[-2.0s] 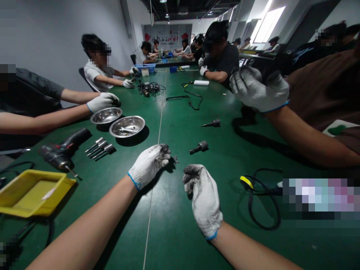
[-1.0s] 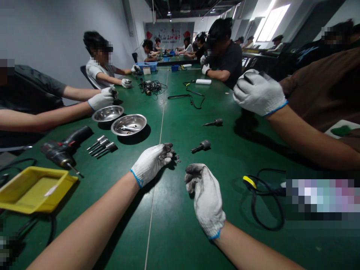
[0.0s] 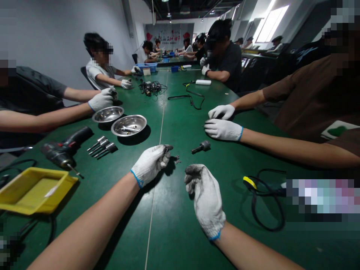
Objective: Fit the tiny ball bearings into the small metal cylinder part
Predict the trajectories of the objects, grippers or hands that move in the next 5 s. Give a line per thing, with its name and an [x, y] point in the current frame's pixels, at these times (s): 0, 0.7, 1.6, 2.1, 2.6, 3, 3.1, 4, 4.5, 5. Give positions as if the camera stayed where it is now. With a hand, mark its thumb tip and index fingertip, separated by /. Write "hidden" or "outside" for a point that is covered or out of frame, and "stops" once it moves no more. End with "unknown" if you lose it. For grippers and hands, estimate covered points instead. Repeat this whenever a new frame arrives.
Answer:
small metal cylinder part with shaft: [205, 146] [205, 146] [205, 146] [205, 146] [207, 147] [210, 149] [209, 158] [196, 162] [188, 165] [187, 166]
small black ring: hidden [179, 153] [195, 135] [201, 128] hidden hidden hidden [194, 128] stops
left hand: [171, 148]/[170, 149] [183, 144]/[178, 156] [202, 128]/[198, 128] [200, 128]/[194, 132] [201, 152]/[197, 153] [201, 156]/[198, 167] [201, 163]/[199, 176] [172, 157]/[172, 158] [168, 152]/[168, 152] [174, 161]/[179, 159]
right hand: [201, 164]/[187, 173] [197, 167]/[187, 172] [200, 165]/[183, 175] [202, 165]/[186, 174] [206, 161]/[196, 165] [214, 160]/[211, 156] [211, 158]/[205, 157] unknown

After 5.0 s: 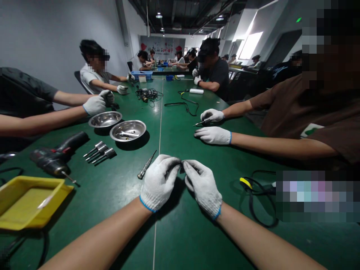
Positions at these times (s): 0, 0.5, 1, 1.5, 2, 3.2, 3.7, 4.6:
right hand: [181, 162]/[181, 169] [180, 162]/[181, 168] [182, 162]/[182, 168] [182, 162]/[183, 170] [180, 163]/[182, 169] [179, 163]/[180, 170] [179, 161]/[180, 168] [192, 159]/[184, 165]

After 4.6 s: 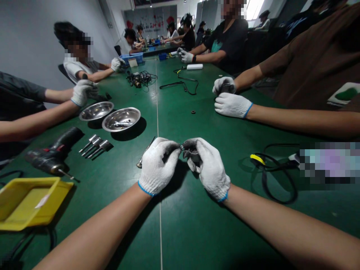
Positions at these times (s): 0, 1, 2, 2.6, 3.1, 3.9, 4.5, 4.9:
left hand: [176, 148]/[178, 149] [173, 147]/[177, 146] [174, 146]/[177, 146] [175, 147]/[178, 147] [175, 147]/[178, 146] [176, 147]/[179, 147] [176, 148]/[178, 147] [167, 142]/[169, 142]
right hand: [192, 140]/[184, 148] [180, 148]/[180, 146] [179, 147]/[179, 146] [179, 147]/[180, 147] [180, 146]/[181, 148] [180, 145]/[182, 148] [182, 145]/[182, 147] [186, 140]/[184, 146]

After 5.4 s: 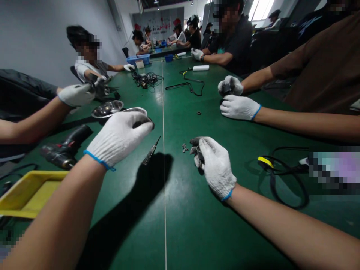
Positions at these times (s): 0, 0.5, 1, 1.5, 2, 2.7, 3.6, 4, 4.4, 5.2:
left hand: [152, 126]/[153, 134] [149, 163]/[152, 165] [175, 153]/[176, 155] [182, 148]/[182, 148] [181, 148]/[181, 147] [182, 149]/[183, 148] [185, 148]/[185, 148] [185, 149]/[185, 149] [185, 148]/[186, 148] [181, 155]/[184, 155]
right hand: [195, 137]/[191, 144] [192, 139]/[190, 145] [184, 147]/[184, 147] [186, 145]/[184, 151] [185, 147]/[183, 152] [186, 147]/[185, 153] [188, 146]/[187, 155] [188, 146]/[188, 154] [186, 145]/[187, 155] [183, 151]/[184, 158]

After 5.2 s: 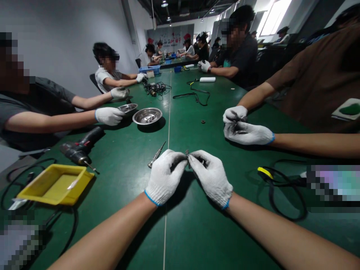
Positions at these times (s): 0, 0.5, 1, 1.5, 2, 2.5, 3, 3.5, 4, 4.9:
right hand: [186, 156]/[186, 163] [187, 155]/[187, 162] [187, 155]/[186, 161] [187, 156]/[185, 161] [187, 156]/[185, 161] [187, 156]/[185, 161] [186, 157]/[185, 163] [186, 157]/[185, 163] [194, 150]/[187, 159] [199, 151]/[189, 152]

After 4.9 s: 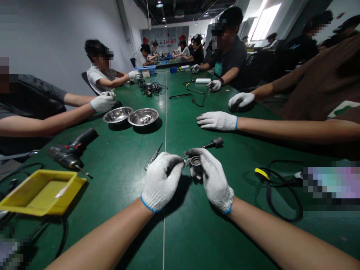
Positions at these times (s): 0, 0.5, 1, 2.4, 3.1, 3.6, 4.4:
small metal cylinder part with shaft: [196, 162] [196, 160] [194, 163] [191, 164] [206, 161] [204, 159] [195, 172]
left hand: [180, 162]/[183, 164] [178, 162]/[182, 163] [185, 163]/[192, 163] [188, 167]/[189, 170] [174, 161]/[176, 158] [178, 164]/[177, 167] [181, 163]/[183, 161]
right hand: [198, 154]/[187, 154] [188, 164]/[190, 147] [188, 171]/[186, 149] [183, 173]/[182, 148] [197, 164]/[200, 151] [198, 163]/[198, 153] [181, 161]/[179, 168]

